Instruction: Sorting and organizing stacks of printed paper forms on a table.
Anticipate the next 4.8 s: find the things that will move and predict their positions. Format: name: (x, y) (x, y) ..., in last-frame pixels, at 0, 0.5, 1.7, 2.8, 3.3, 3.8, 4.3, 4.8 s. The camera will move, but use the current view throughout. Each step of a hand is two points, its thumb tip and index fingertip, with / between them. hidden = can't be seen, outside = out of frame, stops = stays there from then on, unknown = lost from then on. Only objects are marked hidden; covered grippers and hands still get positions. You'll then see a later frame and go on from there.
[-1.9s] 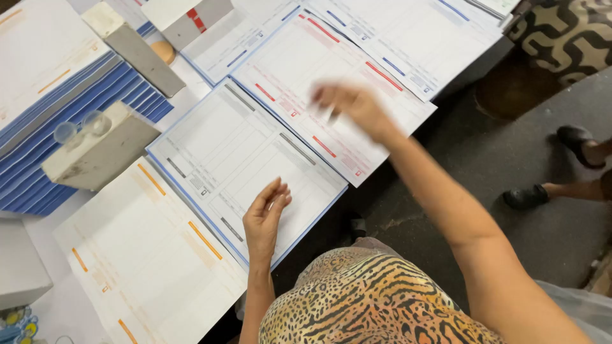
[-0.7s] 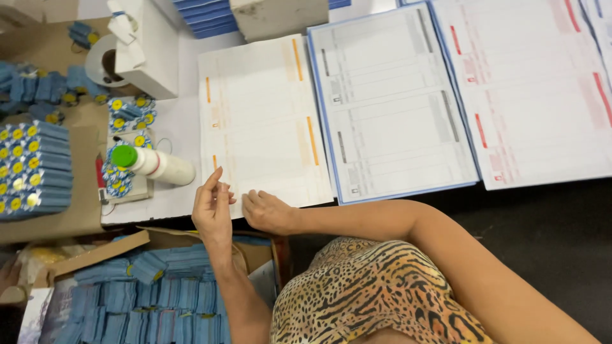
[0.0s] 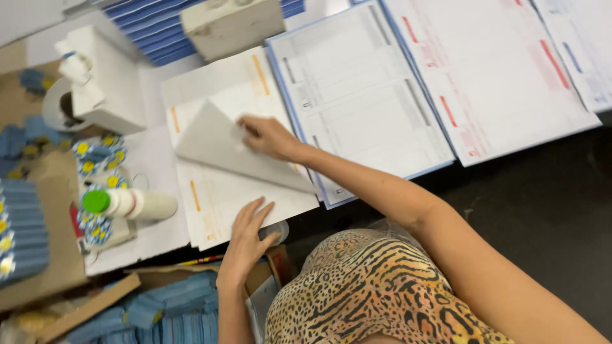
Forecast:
orange-topped set of printed forms: (239, 129) (292, 74) (412, 13) outside outside outside outside outside
orange-topped set of printed forms: (225, 205) (216, 154) (311, 54) (402, 37) (378, 43) outside outside (510, 11)
left hand: (278, 235)/(273, 209) (248, 198)/(248, 193) (343, 124)/(358, 103) (435, 109)/(435, 102) (400, 120)/(398, 118) (482, 62)/(495, 46) (551, 73)/(549, 69) (518, 76)/(508, 85)
right hand: (245, 141)/(238, 128) (335, 170)/(328, 162) (440, 43)/(442, 24) (533, 51)/(530, 50) unknown

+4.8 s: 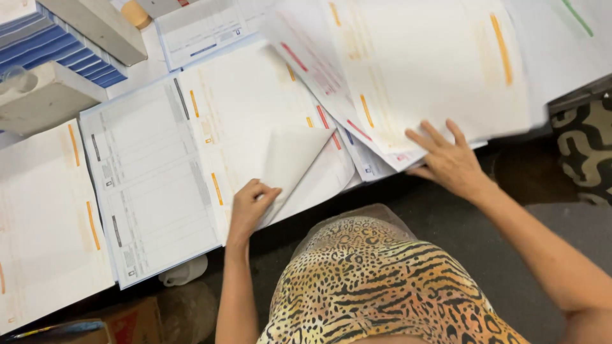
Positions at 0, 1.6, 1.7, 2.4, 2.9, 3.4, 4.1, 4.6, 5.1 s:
orange-topped set of printed forms: (426, 72) hidden hidden (584, 35) (563, 43) outside (530, 10) outside (511, 17)
orange-topped set of printed forms: (258, 134) (349, 113) (368, 103) (373, 87) (338, 111) (449, 89) (484, 99) hidden hidden
left hand: (275, 192)/(270, 198) (370, 191)/(374, 186) (376, 194)/(375, 188) (348, 169)/(340, 171) (339, 163)/(319, 143) (485, 170)/(484, 170) (508, 142)/(497, 136) (506, 30)/(501, 6) (388, 30)/(369, 10)

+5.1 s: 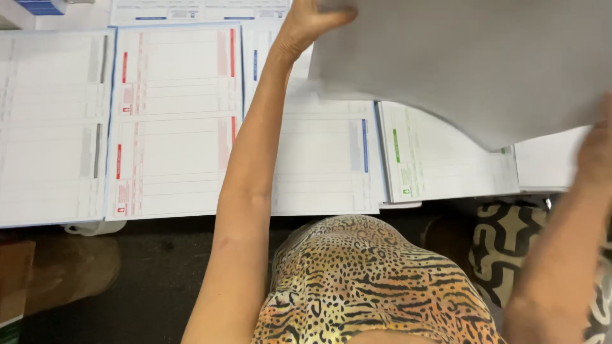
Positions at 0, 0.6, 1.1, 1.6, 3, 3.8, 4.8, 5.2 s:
orange-topped set of printed forms: (459, 62) (484, 76) (587, 118) (553, 111) hidden hidden hidden hidden
orange-topped set of printed forms: outside outside outside outside outside outside (11, 183) (18, 172)
left hand: (359, 19)/outside (350, 15)/outside (354, 134)/(341, 105) (349, 137)/(331, 110) (145, 303)/(143, 290) (27, 280)/(30, 257) (63, 235)/(65, 227) (49, 225)/(42, 218)
right hand: (533, 93)/(562, 65) (575, 91)/(595, 70) (609, 185)/outside (611, 158)/outside (141, 247)/(135, 240) (139, 254)/(125, 248) (89, 239)/(91, 235) (78, 231)/(47, 203)

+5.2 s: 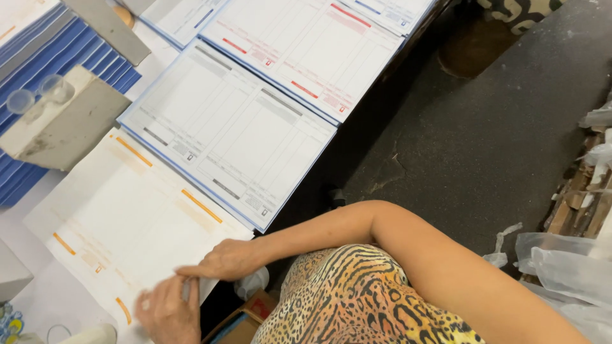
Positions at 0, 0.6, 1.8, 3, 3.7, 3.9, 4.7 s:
orange-topped set of printed forms: (129, 229) (187, 192) (275, 46) (293, 53) outside outside outside
orange-topped set of printed forms: hidden (166, 288) (225, 220) (202, 116) (293, 65) (293, 73) (301, 47)
left hand: (193, 279)/(182, 277) (244, 267)/(242, 259) (311, 235)/(305, 220) (232, 165)/(210, 168) (363, 103)/(360, 99) (355, 99)/(349, 101) (323, 88)/(324, 107)
right hand: (216, 272)/(176, 269) (285, 227)/(272, 223) (304, 115)/(283, 106) (363, 48)/(360, 39) outside (467, 10)/(462, 12) outside

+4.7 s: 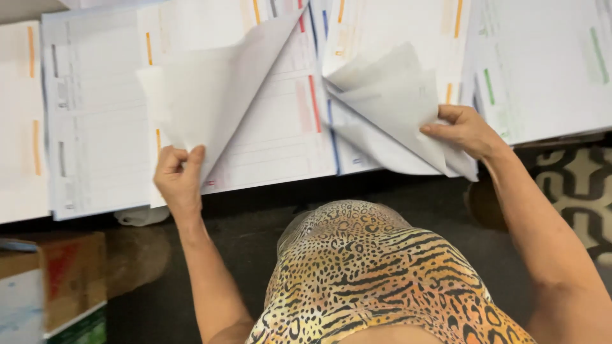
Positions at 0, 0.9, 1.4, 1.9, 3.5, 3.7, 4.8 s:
orange-topped set of printed forms: (397, 76) (475, 62) (508, 71) (475, 68) outside (475, 51) (495, 35)
orange-topped set of printed forms: (215, 96) (297, 121) (289, 99) (271, 121) (396, 90) (377, 161) hidden
left hand: (207, 148)/(196, 166) (341, 197)/(343, 184) (275, 158)/(234, 138) (324, 175)/(334, 152) (454, 185)/(451, 165) (441, 176)/(443, 171) (328, 38)/(228, 42)
right hand: (425, 129)/(427, 122) (519, 156)/(510, 157) (501, 161)/(500, 150) (495, 137)/(495, 133) outside/(599, 3) (469, 141)/(454, 132) unknown

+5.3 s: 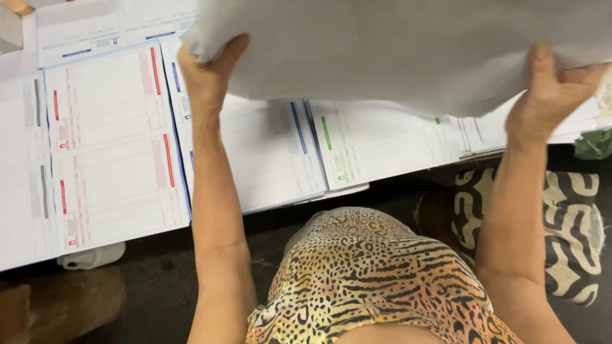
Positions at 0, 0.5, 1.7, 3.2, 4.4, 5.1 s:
orange-topped set of printed forms: (392, 53) (354, 57) (495, 95) hidden hidden hidden
left hand: (249, 51)/(239, 35) (215, 79)/(198, 63) (349, 155)/(345, 128) (173, 323)/(169, 311) outside outside
right hand: (530, 59)/(579, 36) (502, 81)/(528, 54) (511, 161)/(523, 152) (169, 223)/(186, 233) outside outside

